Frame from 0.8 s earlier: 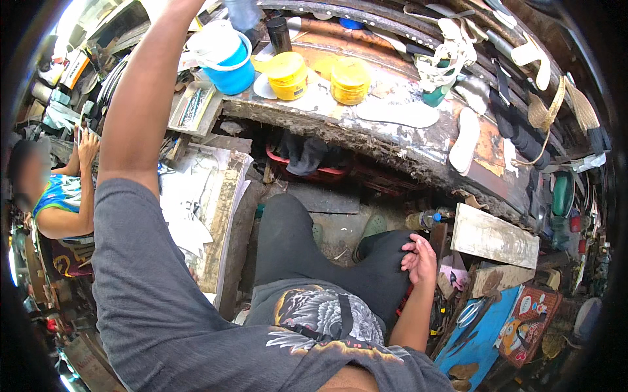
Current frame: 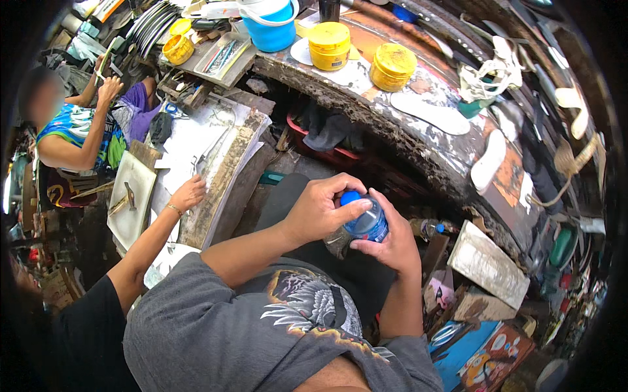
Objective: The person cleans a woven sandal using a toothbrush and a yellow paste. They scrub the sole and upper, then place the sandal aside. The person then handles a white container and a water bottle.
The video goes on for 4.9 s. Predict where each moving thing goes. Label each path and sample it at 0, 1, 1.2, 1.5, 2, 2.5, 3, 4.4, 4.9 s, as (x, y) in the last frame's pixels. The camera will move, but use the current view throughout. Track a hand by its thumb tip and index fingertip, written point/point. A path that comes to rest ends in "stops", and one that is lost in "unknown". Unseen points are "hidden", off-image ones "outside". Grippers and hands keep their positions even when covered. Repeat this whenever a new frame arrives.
clear water bottle with blue cap and label: (364, 220) (359, 200) (395, 228) (431, 236) (417, 274) (308, 310) (236, 339) (135, 304) (120, 311)
left hand: (366, 209)/(363, 191) (344, 203)/(343, 168) (394, 230)/(386, 188) (439, 250)/(420, 208) (417, 295)/(391, 270) (282, 340)/(259, 321) (217, 357)/(208, 343) (125, 317)/(126, 311) (102, 307)/(104, 300)
right hand: (350, 248)/(372, 191) (368, 247)/(351, 172) (398, 270)/(375, 201) (434, 268)/(409, 205) (432, 286)/(395, 244) (352, 305)/(304, 278) (269, 340)/(240, 319) (152, 306)/(141, 291) (132, 322)/(130, 302)

